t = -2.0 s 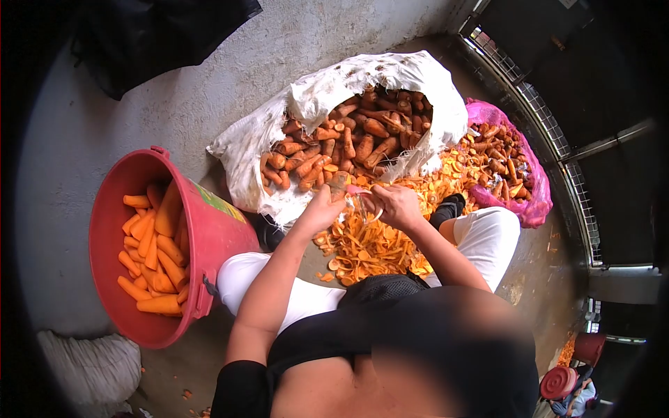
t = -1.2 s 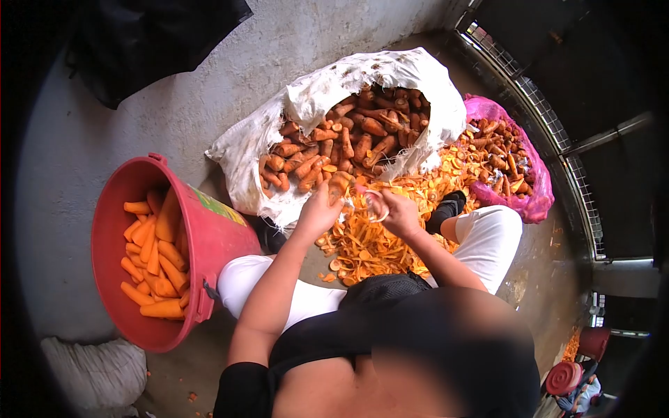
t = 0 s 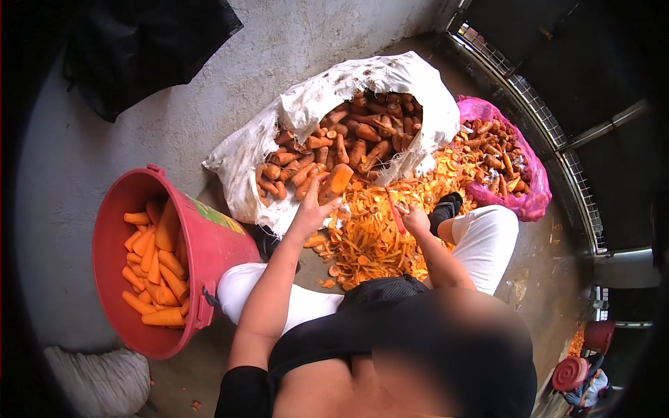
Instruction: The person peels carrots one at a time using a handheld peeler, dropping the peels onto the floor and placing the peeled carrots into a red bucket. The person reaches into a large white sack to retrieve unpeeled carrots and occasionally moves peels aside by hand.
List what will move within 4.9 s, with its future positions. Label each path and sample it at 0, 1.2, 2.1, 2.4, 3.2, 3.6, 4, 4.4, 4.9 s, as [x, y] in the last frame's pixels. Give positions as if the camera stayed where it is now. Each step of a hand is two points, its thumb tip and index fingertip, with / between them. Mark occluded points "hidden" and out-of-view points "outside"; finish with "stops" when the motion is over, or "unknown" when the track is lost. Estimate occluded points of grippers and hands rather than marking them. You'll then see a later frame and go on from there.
large carrot: [336, 184] [326, 186] [324, 200] [324, 203] [341, 215] [332, 209] [339, 213] [336, 212] [341, 212]
pink-handled knife: [396, 214] [375, 231] stops
metal loop peeler: [402, 207] [368, 178] [336, 216] [332, 215] [389, 161] [345, 211] [363, 177] [364, 186] [377, 173]
left hand: [342, 198]/[332, 175] [316, 187]/[335, 184] [315, 186]/[330, 192] [317, 187]/[328, 198] [333, 197]/[353, 202] [324, 189]/[340, 193] [331, 196]/[348, 203] [328, 193]/[346, 196] [333, 197]/[350, 202]
right hand: [401, 209]/[409, 207] [367, 197]/[377, 179] [334, 187]/[350, 199] [329, 189]/[348, 201] [399, 137]/[409, 151] [347, 185]/[355, 196] [367, 159]/[377, 176] [372, 165]/[377, 182] [393, 150]/[399, 169]

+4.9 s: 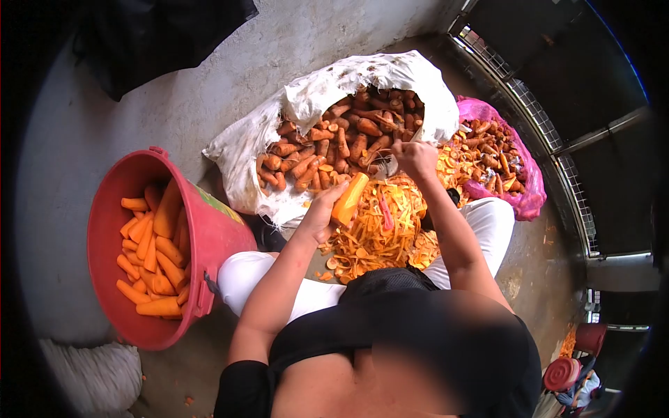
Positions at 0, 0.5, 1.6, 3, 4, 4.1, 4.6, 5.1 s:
metal loop peeler: [383, 163] [356, 196] [365, 188] [352, 205] [370, 182] [383, 165] [359, 206] [361, 193]
right hand: [399, 142]/[404, 160] [362, 169]/[371, 181] [367, 162]/[375, 179] [357, 179]/[369, 192] [372, 157]/[383, 176] [394, 145]/[401, 159] [365, 182]/[374, 192] [366, 171]/[370, 184]

